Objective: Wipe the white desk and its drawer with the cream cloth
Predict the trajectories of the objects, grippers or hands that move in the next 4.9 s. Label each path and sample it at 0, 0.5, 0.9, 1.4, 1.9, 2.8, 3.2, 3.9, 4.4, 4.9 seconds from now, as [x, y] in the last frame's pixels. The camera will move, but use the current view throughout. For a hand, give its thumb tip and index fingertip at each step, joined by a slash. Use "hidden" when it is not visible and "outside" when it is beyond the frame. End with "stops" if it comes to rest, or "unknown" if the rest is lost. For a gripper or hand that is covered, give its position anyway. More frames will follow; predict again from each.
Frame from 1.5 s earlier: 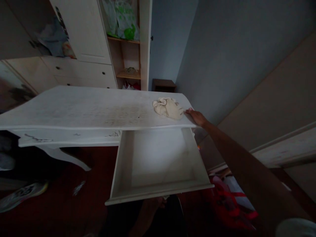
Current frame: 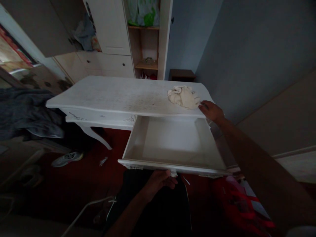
cream cloth: [184, 97] [184, 97] [184, 97] [184, 97] [184, 97] [184, 97] [184, 97] [184, 97] [164, 103] [148, 128]
white desk drawer: [172, 147] [171, 140] [171, 132] [169, 124] [170, 122] [167, 120] stops
left hand: [169, 171]/[176, 177] [169, 156]/[175, 163] [171, 142]/[175, 149] [169, 129]/[172, 133] [169, 123]/[172, 125] [165, 123]/[168, 127] [137, 98]/[139, 101] [129, 94]/[131, 96] stops

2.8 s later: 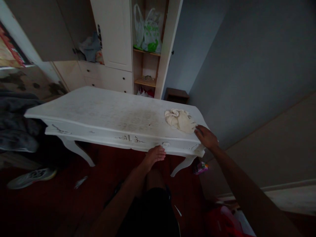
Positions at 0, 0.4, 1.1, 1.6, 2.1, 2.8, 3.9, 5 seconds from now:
cream cloth: [180, 120] [180, 120] [180, 120] [161, 125] [142, 149] [138, 148] [169, 151] [188, 155]
left hand: [160, 145]/[164, 150] [135, 120]/[136, 121] [127, 113]/[129, 115] [126, 112]/[127, 113] [126, 113]/[128, 115] stops

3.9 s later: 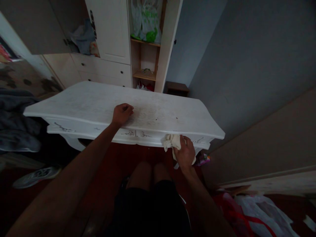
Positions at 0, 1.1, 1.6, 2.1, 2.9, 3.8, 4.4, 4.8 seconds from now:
cream cloth: [176, 145] [193, 148] [192, 148] [211, 102] [189, 113] [186, 115] [147, 149] [168, 151]
right hand: [177, 146]/[179, 135] [199, 149]/[200, 140] [201, 149]/[199, 142] [215, 104]/[221, 95] [190, 122]/[198, 108] [188, 120]/[187, 110] [143, 149]/[137, 142] [169, 151]/[162, 145]

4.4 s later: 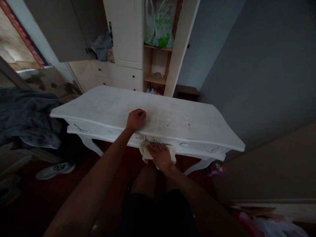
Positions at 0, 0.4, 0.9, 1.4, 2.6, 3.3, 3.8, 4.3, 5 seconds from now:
cream cloth: [156, 154] [177, 158] [228, 171] [238, 113] [207, 117] [206, 117] [200, 118] [201, 119] [203, 120]
right hand: [153, 154]/[147, 147] [179, 159]/[172, 151] [230, 164]/[228, 158] [243, 108]/[252, 100] [210, 116]/[216, 111] [209, 116]/[216, 111] [200, 122]/[206, 111] [200, 124]/[207, 112] [212, 127]/[222, 112]

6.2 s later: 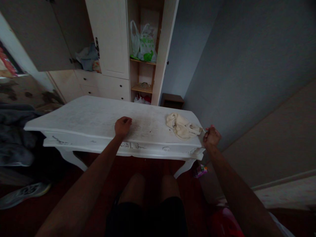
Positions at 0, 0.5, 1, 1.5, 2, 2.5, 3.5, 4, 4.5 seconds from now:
white desk drawer: [165, 148] [165, 148] [165, 148] [165, 148] [165, 148] [165, 148] [166, 148] [168, 158] [169, 175]
right hand: [212, 124]/[207, 130] [203, 126]/[205, 126] [202, 128]/[204, 128] [200, 129]/[201, 128] [200, 129]/[201, 128] [200, 135]/[202, 134] [167, 148]/[164, 151] [169, 165]/[165, 171] [173, 202]/[169, 206]

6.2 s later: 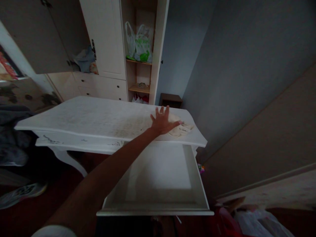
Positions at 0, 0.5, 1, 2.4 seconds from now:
cream cloth: [177, 126] [173, 124] [152, 133] [146, 164]
left hand: [180, 121]/[168, 107] [181, 128]/[177, 121] [160, 136]/[162, 130] [149, 148]/[148, 144]

